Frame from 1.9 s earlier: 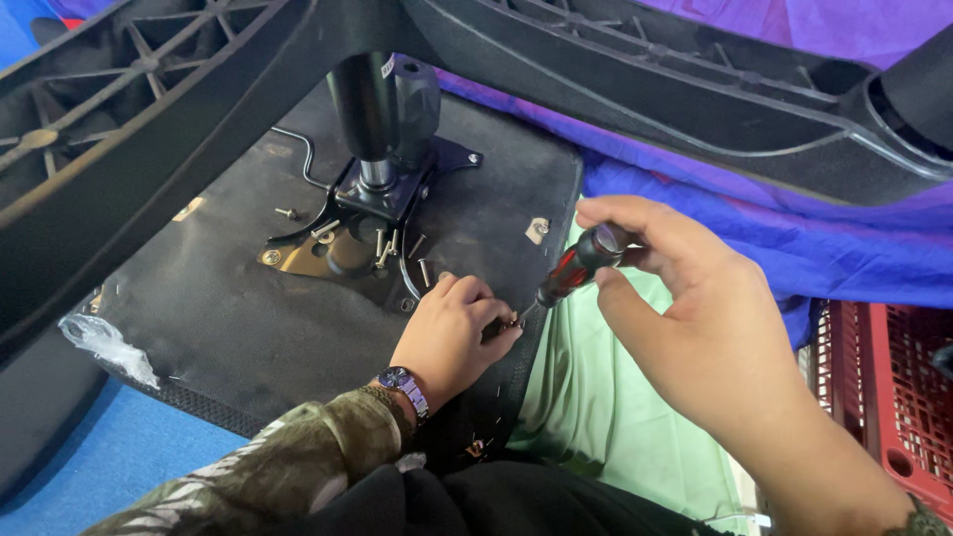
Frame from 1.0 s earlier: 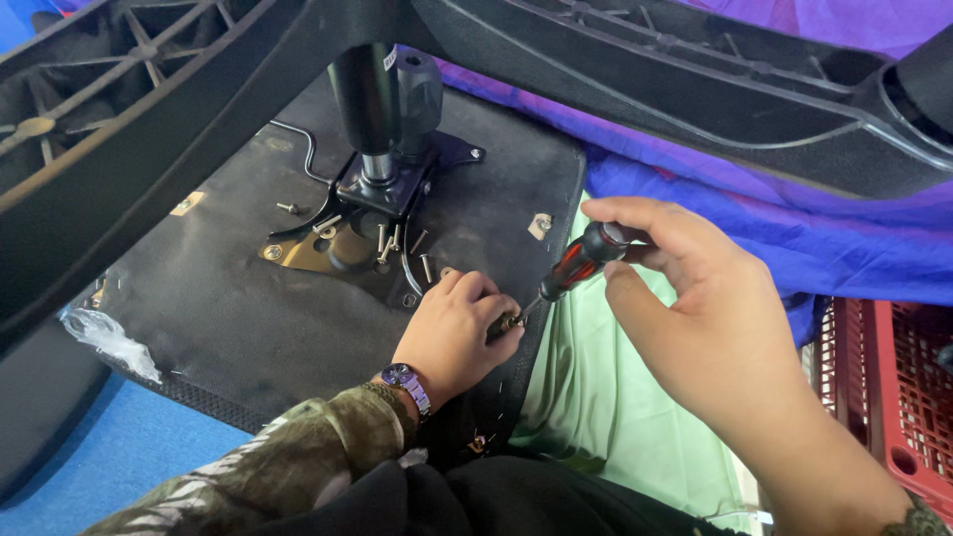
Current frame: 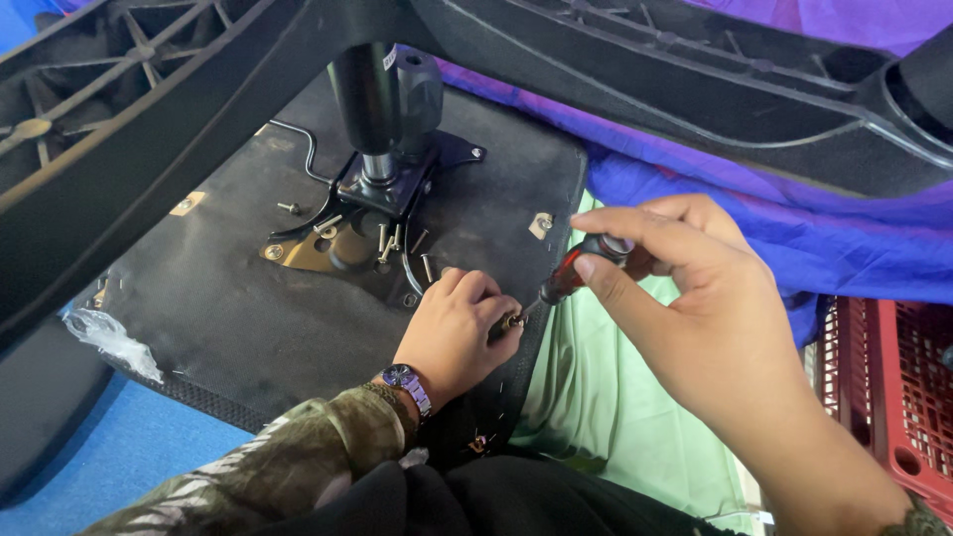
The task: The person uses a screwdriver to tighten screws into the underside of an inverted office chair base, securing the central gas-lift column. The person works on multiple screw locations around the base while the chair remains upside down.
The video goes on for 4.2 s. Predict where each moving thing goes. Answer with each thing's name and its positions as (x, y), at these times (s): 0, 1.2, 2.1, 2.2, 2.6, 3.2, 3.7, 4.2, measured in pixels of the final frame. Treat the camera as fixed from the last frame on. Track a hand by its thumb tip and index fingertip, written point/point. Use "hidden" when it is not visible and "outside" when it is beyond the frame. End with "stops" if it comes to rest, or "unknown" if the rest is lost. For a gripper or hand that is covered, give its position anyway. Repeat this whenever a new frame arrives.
right hand: (589, 271)/(582, 215) (581, 278)/(577, 223) (596, 271)/(589, 214) (599, 271)/(587, 213) (591, 278)/(581, 224) (607, 278)/(593, 205) (619, 279)/(584, 222) (628, 275)/(605, 206)

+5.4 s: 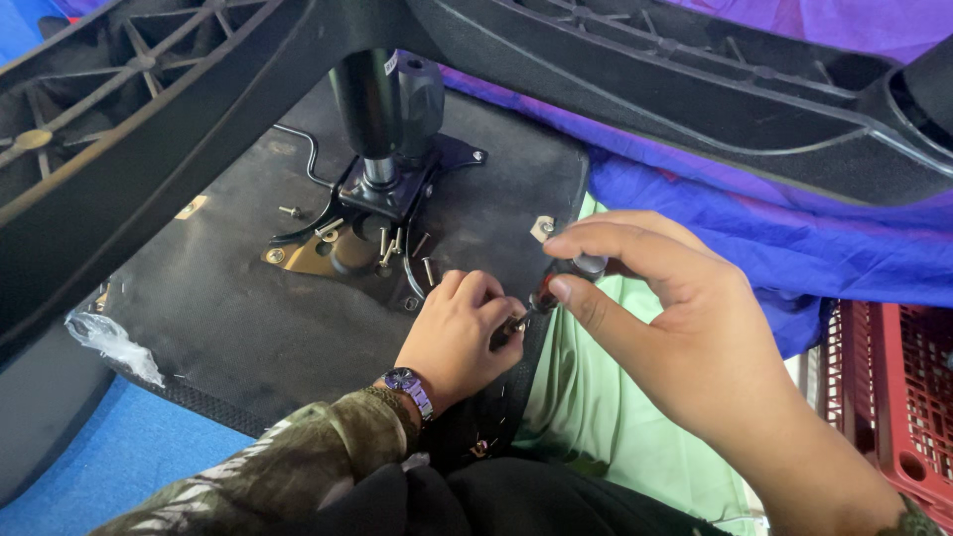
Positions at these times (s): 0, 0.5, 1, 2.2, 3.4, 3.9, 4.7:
red and black screwdriver: (557, 281) (569, 277) (572, 269) (580, 272) (575, 266) (569, 266) (562, 271)
right hand: (557, 294)/(552, 246) (583, 290)/(563, 230) (587, 279)/(580, 218) (608, 283)/(586, 217) (605, 276)/(598, 212) (595, 276)/(589, 211) (610, 281)/(578, 211)

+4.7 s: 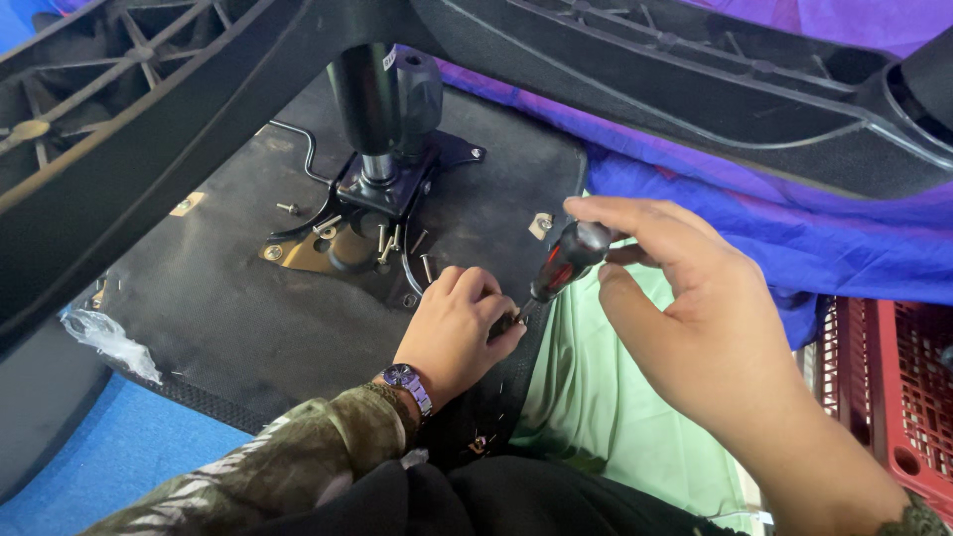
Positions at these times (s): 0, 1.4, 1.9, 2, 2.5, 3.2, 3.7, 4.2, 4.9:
red and black screwdriver: (560, 266) (568, 263) (573, 258) (570, 261) (566, 267) (575, 263) (590, 264) (608, 264) (599, 265)
right hand: (608, 276)/(576, 206) (593, 267)/(583, 209) (602, 267)/(596, 198) (594, 269)/(590, 206) (575, 278)/(582, 219) (597, 269)/(591, 202) (611, 269)/(613, 206) (637, 256)/(652, 204) (618, 269)/(638, 227)

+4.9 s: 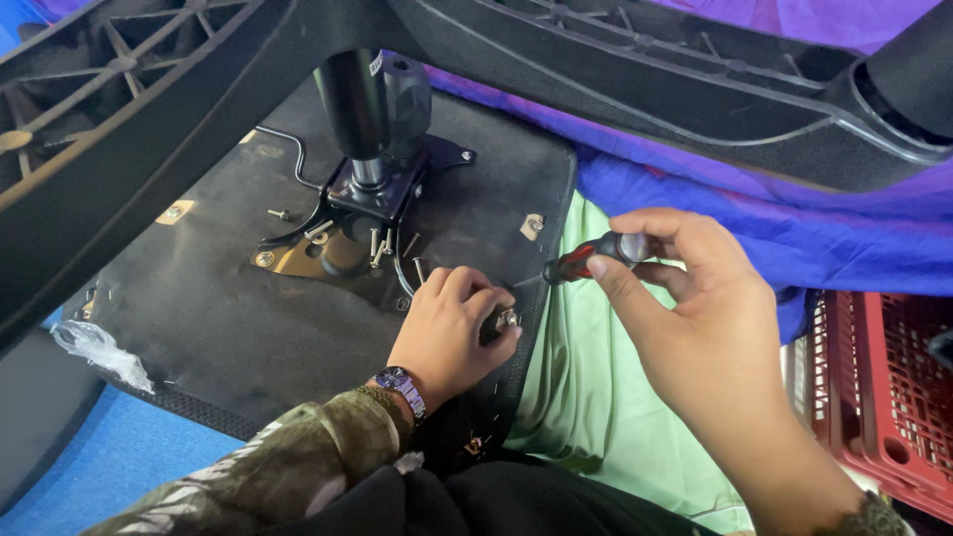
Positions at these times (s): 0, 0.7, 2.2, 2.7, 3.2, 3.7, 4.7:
red and black screwdriver: (582, 262) (579, 254) (581, 250) (594, 188) (587, 169) (568, 160) (567, 165)
silver screw: (508, 319) (507, 317) hidden hidden (403, 261) stops
silver screw: (536, 225) (536, 225) (536, 225) (536, 225) (493, 214) stops
left hand: (510, 331)/(505, 306) (511, 327)/(508, 292) (466, 284)/(456, 270) (503, 226)/(502, 211) (515, 221)/(515, 208) stops
right hand: (602, 266)/(619, 223) (594, 253)/(607, 219) (598, 244)/(616, 205) (605, 172)/(626, 148) (596, 153)/(620, 133) (579, 141)/(603, 110) (587, 143)/(599, 130)

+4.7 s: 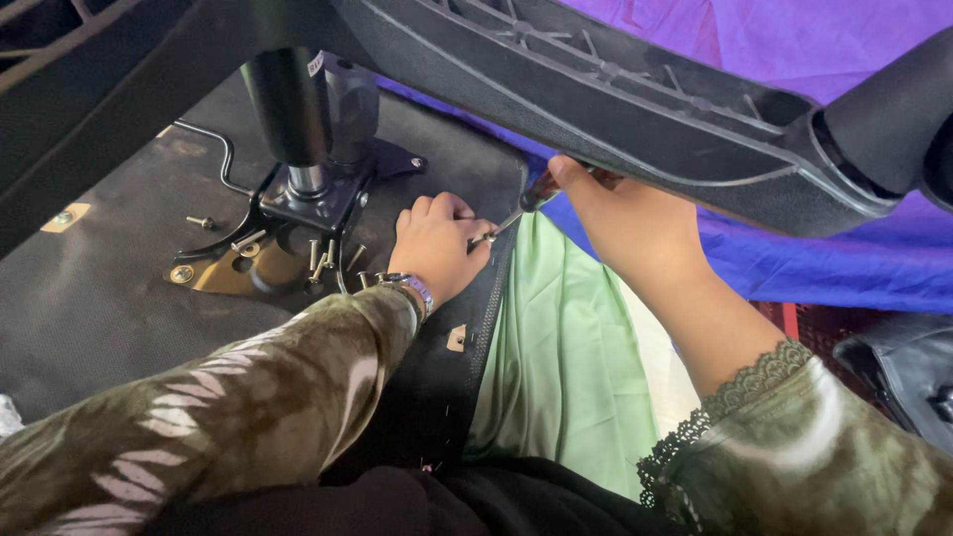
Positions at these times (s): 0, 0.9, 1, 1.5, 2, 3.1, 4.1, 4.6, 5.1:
red and black screwdriver: (542, 191) (543, 192) (539, 193) (549, 191) (547, 197) (561, 205) (559, 203) (563, 199) (583, 184)
black star-shaped chair base: (274, 18) (274, 18) (274, 18) (274, 18) (274, 18) (274, 18) (274, 18) outside outside
silver screw: (488, 237) (498, 233) (496, 232) (499, 234) (513, 235) (601, 236) (599, 233) (596, 237) (608, 235)
left hand: (485, 248)/(488, 230) (488, 243)/(487, 233) (489, 243)/(491, 226) (489, 241)/(488, 232) (487, 243)/(486, 229) (444, 180)/(455, 200) (401, 149)/(433, 114) (476, 35)/(550, 71) (545, 138)/(541, 104)
right hand: (562, 171)/(571, 160) (550, 189)/(562, 158) (543, 188)/(560, 159) (560, 198)/(567, 168) (564, 198)/(545, 149) (560, 211)/(543, 173) (558, 212)/(540, 178) (562, 213)/(549, 178) (585, 194)/(576, 152)

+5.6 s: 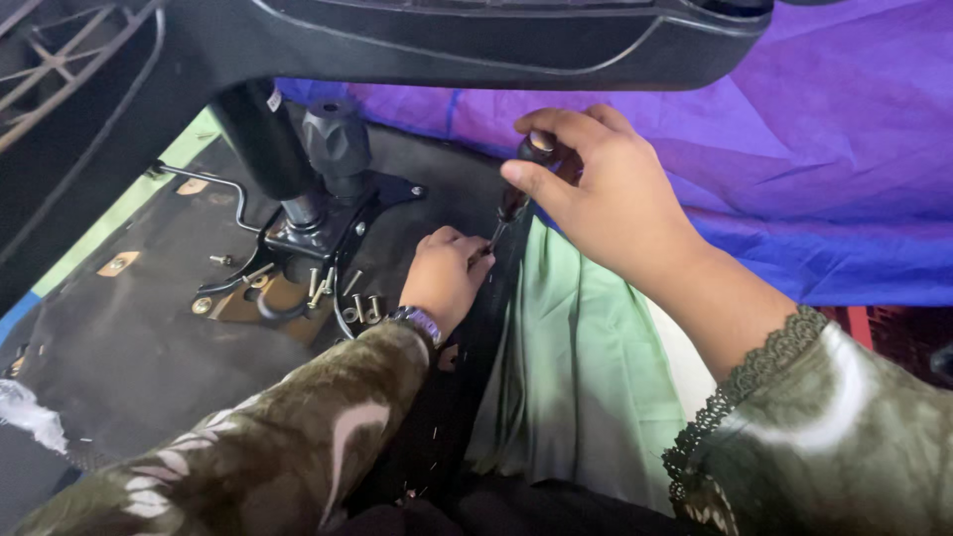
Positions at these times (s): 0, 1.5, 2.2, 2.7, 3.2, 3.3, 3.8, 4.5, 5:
red and black screwdriver: (518, 188) (504, 177) (504, 175) (511, 177) (500, 171) stops
right hand: (518, 175)/(527, 126) (505, 151)/(500, 109) (512, 152)/(516, 110) (517, 147)/(520, 107) (514, 141)/(500, 102) (512, 145)/(501, 107) (507, 145)/(516, 111) (509, 136)/(512, 96) (512, 140)/(519, 105)

